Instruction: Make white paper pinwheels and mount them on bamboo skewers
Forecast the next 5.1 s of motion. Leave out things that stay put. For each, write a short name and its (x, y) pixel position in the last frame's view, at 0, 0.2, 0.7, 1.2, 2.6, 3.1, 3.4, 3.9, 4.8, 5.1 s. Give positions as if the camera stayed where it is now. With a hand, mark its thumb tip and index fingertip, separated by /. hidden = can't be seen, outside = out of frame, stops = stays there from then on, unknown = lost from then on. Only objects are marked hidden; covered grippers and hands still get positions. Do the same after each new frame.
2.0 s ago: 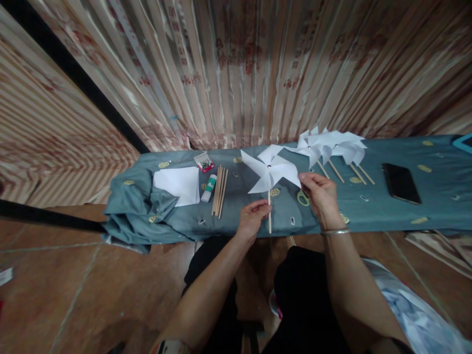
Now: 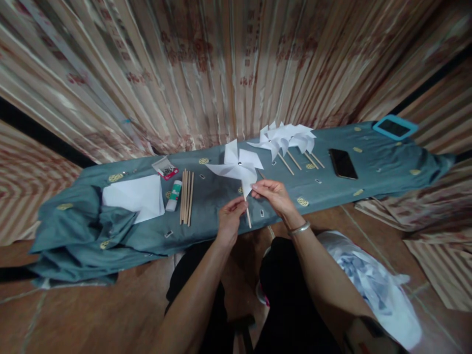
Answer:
white paper pinwheel on a skewer: (240, 166) (239, 167) (234, 169) (238, 170) (235, 169) (234, 168) (235, 168) (233, 167) (226, 170) (236, 164)
right hand: (251, 186)/(252, 190) (249, 188)/(250, 192) (242, 193)/(246, 198) (276, 169)/(277, 169) (258, 181)/(259, 185) (249, 186)/(252, 193) (242, 190)/(249, 197) (239, 193)/(248, 202) (239, 199)/(241, 198) (245, 191)/(248, 193)

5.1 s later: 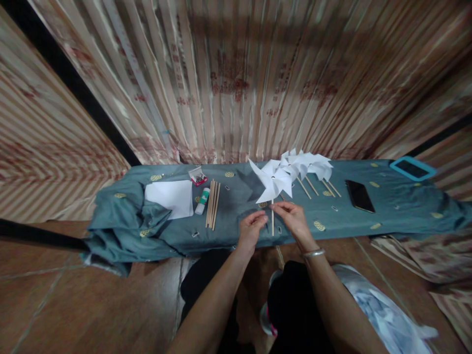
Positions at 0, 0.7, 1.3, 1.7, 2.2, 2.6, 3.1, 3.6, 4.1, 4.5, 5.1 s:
white paper pinwheel on a skewer: (272, 180) (290, 162) (293, 166) stops
square sheet of white paper: (173, 197) (173, 197) (173, 197) (173, 197) (173, 197) (173, 197) (173, 199) (172, 199) (170, 192) (245, 211) (258, 213)
left hand: (271, 216)/(267, 213) (265, 217)/(263, 213) (269, 218)/(267, 213) (269, 218)/(267, 214) (248, 218)/(249, 216) (190, 215)/(193, 211) (181, 219)/(185, 210) (174, 208)/(177, 210) (168, 198)/(170, 196) (254, 229)/(260, 228) (248, 233)/(251, 229)
right hand: (270, 204)/(270, 207) (299, 180)/(299, 182) (295, 182)/(297, 183) (297, 182)/(301, 185) (255, 203)/(253, 204) (237, 211)/(235, 212) (236, 210)/(234, 213) (235, 210)/(234, 213) (238, 207)/(235, 201) (264, 219)/(258, 200) (279, 225)/(270, 220)

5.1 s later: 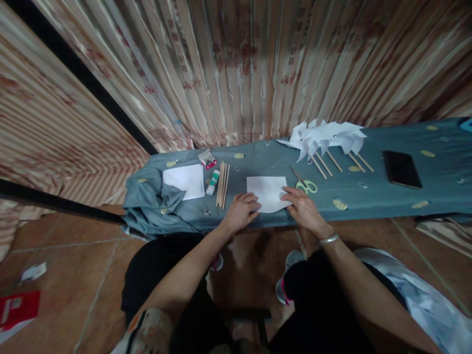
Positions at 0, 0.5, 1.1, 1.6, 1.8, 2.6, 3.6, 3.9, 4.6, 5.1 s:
left hand: (257, 212)/(260, 208) (261, 211)/(262, 196) (245, 208)/(250, 193) (259, 220)/(261, 200) stops
right hand: (290, 204)/(280, 200) (279, 201)/(269, 198) (274, 188)/(276, 179) (273, 188)/(274, 181) (272, 187)/(271, 182) (271, 187)/(269, 181) (283, 194)/(287, 180) (295, 194)/(297, 181) stops

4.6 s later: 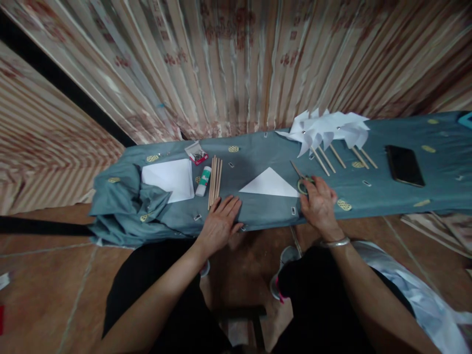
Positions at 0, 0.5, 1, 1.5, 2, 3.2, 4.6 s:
square sheet of white paper: (269, 184) (269, 184) (269, 184) (269, 183) (269, 182) (258, 198) (256, 195)
left hand: (241, 223)/(241, 203) (250, 221)/(252, 199) (251, 219)/(249, 197) (251, 220)/(250, 197) (252, 211)/(267, 194) (246, 212)/(249, 212) (261, 227)/(263, 203)
right hand: (301, 194)/(300, 181) (298, 194)/(298, 182) (313, 193)/(310, 178) (287, 189)/(288, 186) (272, 206)/(271, 204) (276, 206)/(274, 208) (272, 195)/(273, 194)

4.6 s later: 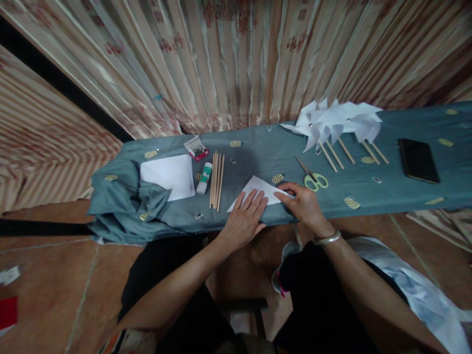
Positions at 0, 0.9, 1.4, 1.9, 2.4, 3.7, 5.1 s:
left hand: (264, 225)/(267, 200) (264, 224)/(266, 200) (263, 224)/(265, 199) (259, 224)/(265, 199) (257, 224)/(265, 199) (233, 239)/(242, 216) (244, 193)/(245, 189)
right hand: (276, 193)/(277, 191) (276, 191)/(276, 190) (269, 201)/(273, 184) (282, 198)/(288, 181) (279, 210)/(267, 203) (277, 210)/(267, 205) (293, 197)/(292, 196)

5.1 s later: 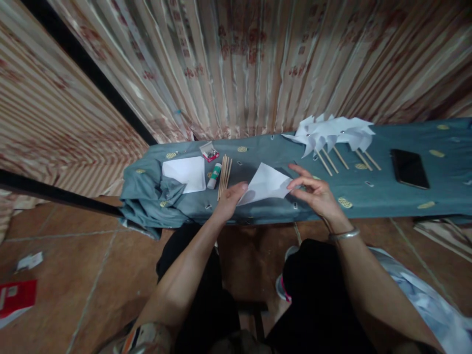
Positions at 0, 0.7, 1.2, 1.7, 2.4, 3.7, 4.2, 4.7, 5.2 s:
square sheet of white paper: (265, 184) (273, 180) (277, 183) (275, 184) (261, 186) (247, 167) (233, 159) (233, 158) (241, 161)
green-handled scissors: (309, 179) (309, 179) (309, 179) (309, 179) (309, 179) (304, 183) (277, 206) (273, 212) (273, 211)
left hand: (247, 185)/(248, 185) (260, 188)/(259, 193) (261, 184)/(264, 179) (266, 186)/(263, 189) (252, 181)/(249, 184) (240, 175)/(233, 168) (231, 170)/(226, 167) (232, 169)/(226, 166) (239, 172)/(231, 165)
right hand: (288, 190)/(288, 190) (296, 183)/(292, 180) (278, 186)/(277, 182) (277, 191)/(279, 184) (280, 193)/(279, 187) (305, 187)/(305, 181) (280, 210)/(273, 206) (271, 214)/(261, 213) (271, 214)/(261, 212)

